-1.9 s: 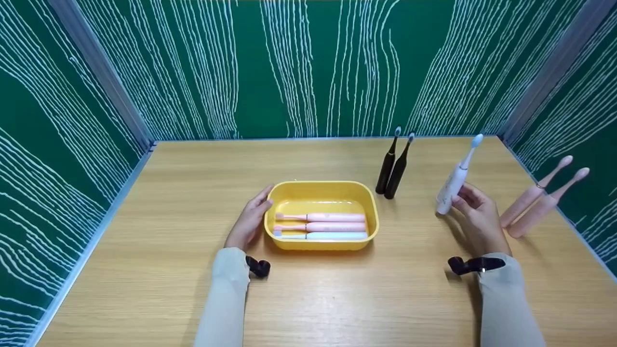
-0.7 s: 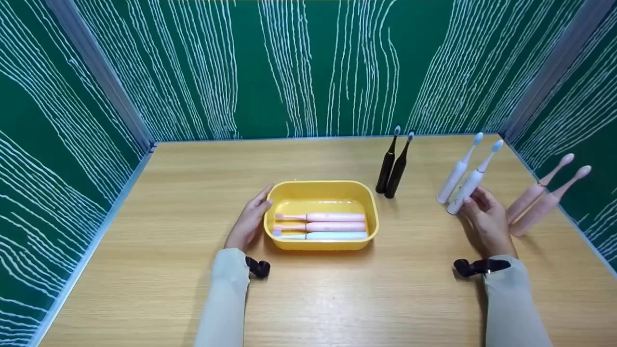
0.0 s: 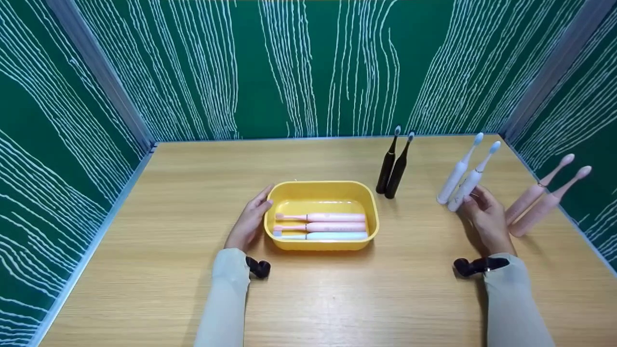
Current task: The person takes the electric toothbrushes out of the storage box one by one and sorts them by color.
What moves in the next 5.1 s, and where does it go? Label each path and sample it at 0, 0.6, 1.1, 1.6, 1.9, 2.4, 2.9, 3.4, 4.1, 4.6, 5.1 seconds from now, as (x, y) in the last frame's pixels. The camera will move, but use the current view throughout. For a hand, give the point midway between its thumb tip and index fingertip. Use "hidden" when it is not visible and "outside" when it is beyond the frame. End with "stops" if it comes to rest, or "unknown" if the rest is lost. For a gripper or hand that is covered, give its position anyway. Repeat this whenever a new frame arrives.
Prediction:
right hand: (477, 186) (478, 187) (480, 187) (489, 187) (492, 188) (487, 187) (464, 183) (442, 183) (408, 179) (386, 181) (370, 187)

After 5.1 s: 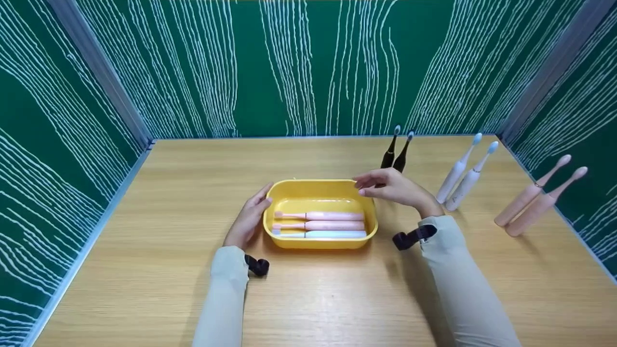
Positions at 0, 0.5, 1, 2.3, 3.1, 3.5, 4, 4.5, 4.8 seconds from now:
right hand: (369, 186) (356, 194) (349, 199) (349, 212) stops

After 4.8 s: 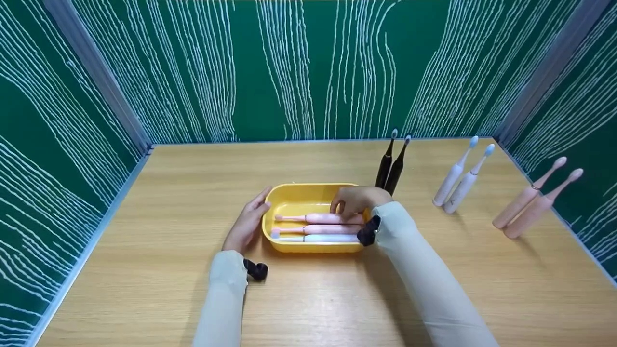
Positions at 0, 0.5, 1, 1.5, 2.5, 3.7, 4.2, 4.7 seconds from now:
pink electric toothbrush: (325, 219) (323, 215) (325, 210) (327, 205) (340, 191) (381, 178) (401, 176) (423, 180)
right hand: (349, 217) (349, 215) (350, 210) (353, 208) (369, 196) (400, 188) (419, 188) (439, 192)

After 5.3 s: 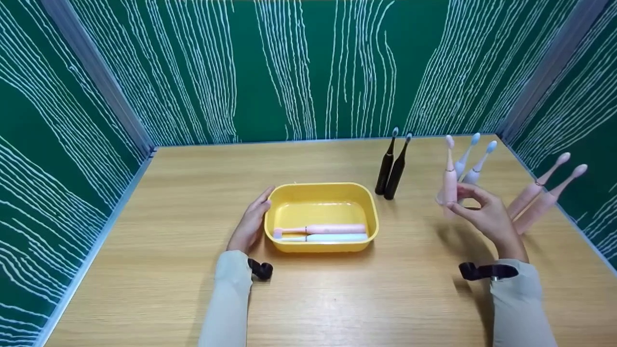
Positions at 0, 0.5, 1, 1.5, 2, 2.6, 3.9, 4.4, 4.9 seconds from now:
pink electric toothbrush: (450, 182) (473, 186) (500, 189) (529, 193) (548, 200) (561, 209) (558, 214) stops
right hand: (463, 193) (481, 195) (504, 199) (528, 203) (547, 208) (558, 214) (556, 217) (556, 218) (563, 220)

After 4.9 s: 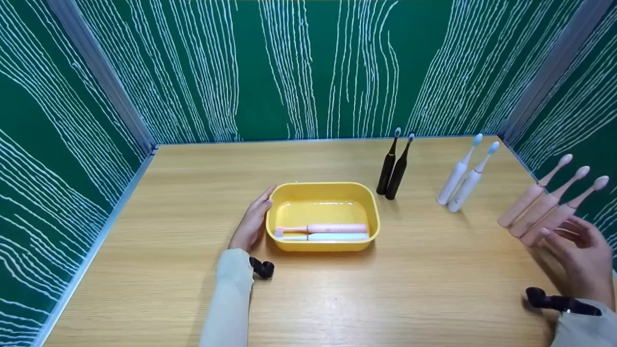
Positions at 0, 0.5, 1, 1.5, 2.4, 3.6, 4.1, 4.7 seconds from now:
right hand: (565, 221) (582, 218) (586, 215) (556, 202) (461, 188) (370, 202) (359, 207) (348, 219)

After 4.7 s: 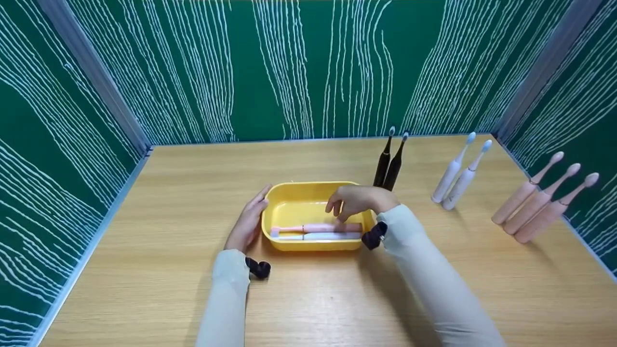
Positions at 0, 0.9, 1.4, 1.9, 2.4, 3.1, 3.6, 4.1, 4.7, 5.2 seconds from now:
pink electric toothbrush: (322, 227) (322, 227) (322, 227) (323, 229) (323, 228) (325, 227) (323, 220) (325, 212) (332, 203) (342, 197)
right hand: (344, 218) (336, 224) (337, 226) (339, 226) (341, 226) (342, 226) (342, 220) (344, 213) (352, 204) (360, 200)

